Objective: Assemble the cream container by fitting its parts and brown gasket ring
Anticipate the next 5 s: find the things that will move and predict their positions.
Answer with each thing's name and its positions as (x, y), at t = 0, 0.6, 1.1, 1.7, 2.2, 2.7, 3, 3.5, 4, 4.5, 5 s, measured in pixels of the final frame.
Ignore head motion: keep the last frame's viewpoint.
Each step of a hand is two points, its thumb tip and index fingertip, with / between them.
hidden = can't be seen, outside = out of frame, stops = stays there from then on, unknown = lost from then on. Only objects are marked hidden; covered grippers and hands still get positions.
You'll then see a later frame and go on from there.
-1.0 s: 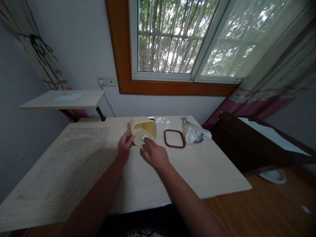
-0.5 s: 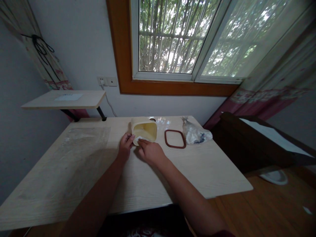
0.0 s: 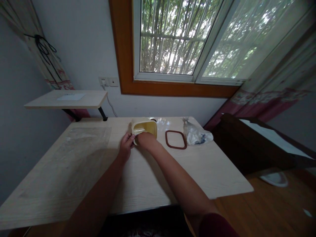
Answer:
small white wipe: hidden hidden hidden hidden hidden hidden (138, 140) (151, 137) (138, 140) (136, 141) (146, 138)
right hand: (137, 140)/(139, 139) (136, 136)/(138, 136) (138, 135)/(140, 136) (139, 135)/(141, 135) (134, 138)/(136, 137) (138, 143)/(138, 143) (145, 150)/(139, 143) (152, 147)/(148, 140) (141, 150)/(137, 141) (141, 150)/(137, 141) (146, 150)/(143, 140)

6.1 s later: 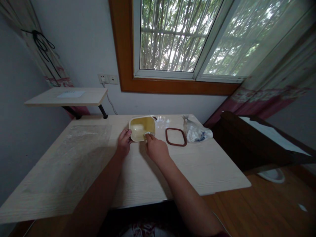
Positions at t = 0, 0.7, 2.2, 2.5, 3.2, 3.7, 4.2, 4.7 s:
small white wipe: (148, 134) (145, 134) (141, 136) (136, 137) (142, 135) (147, 134) (146, 133) (138, 135)
right hand: (149, 144)/(146, 135) (147, 145)/(145, 136) (143, 147)/(140, 137) (140, 146)/(136, 136) (146, 141)/(142, 136) (151, 140)/(148, 139) (148, 142)/(144, 134) (142, 145)/(138, 134)

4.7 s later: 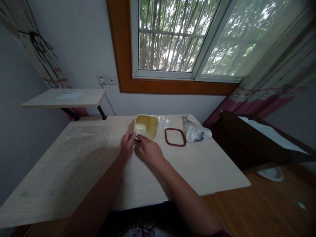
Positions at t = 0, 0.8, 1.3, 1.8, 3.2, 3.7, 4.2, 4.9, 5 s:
right hand: (141, 146)/(137, 135) (144, 146)/(141, 136) (146, 147)/(140, 136) (142, 140)/(143, 139) (139, 137)/(142, 133) (143, 127)/(145, 123) (137, 131)/(138, 128) (140, 138)/(141, 134) (141, 139)/(142, 135)

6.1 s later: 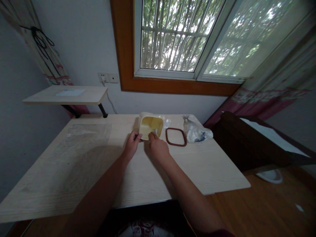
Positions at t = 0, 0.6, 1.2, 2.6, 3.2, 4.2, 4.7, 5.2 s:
small white wipe: (154, 134) (148, 133) (142, 136) (153, 134) (153, 135) (146, 134) (142, 136) (142, 136)
right hand: (152, 142)/(150, 135) (149, 144)/(146, 134) (146, 146)/(141, 134) (152, 147)/(148, 135) (146, 146)/(145, 136) (146, 147)/(142, 136) (146, 147)/(142, 135) (144, 144)/(141, 133)

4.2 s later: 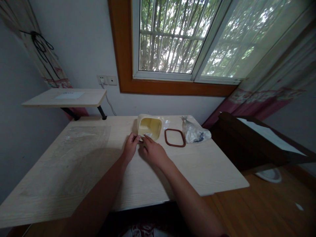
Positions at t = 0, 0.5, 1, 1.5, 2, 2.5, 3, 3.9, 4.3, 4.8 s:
small white wipe: (145, 136) (141, 138) (141, 138) (150, 136) (154, 134) (153, 135) (147, 136) (142, 137) (144, 137) (154, 134)
right hand: (145, 148)/(142, 137) (146, 148)/(141, 136) (144, 145)/(141, 135) (148, 147)/(145, 137) (153, 146)/(150, 137) (149, 148)/(147, 138) (146, 150)/(143, 137) (145, 149)/(142, 136) (147, 149)/(143, 137) (153, 147)/(150, 137)

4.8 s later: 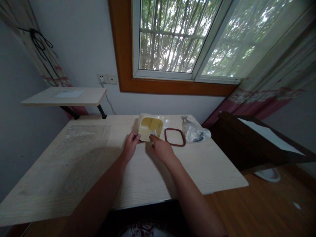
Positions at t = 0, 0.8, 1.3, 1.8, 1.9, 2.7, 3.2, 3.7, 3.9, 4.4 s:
small white wipe: (154, 134) (143, 136) (142, 137) (143, 137) (143, 137) (143, 137) (142, 136) (143, 136) (143, 137) (153, 135)
right hand: (153, 147)/(150, 136) (145, 146)/(141, 136) (145, 145)/(142, 137) (145, 145)/(142, 137) (145, 144)/(142, 136) (146, 145)/(143, 137) (145, 144)/(143, 137) (145, 144)/(143, 136) (146, 146)/(143, 136) (152, 149)/(150, 136)

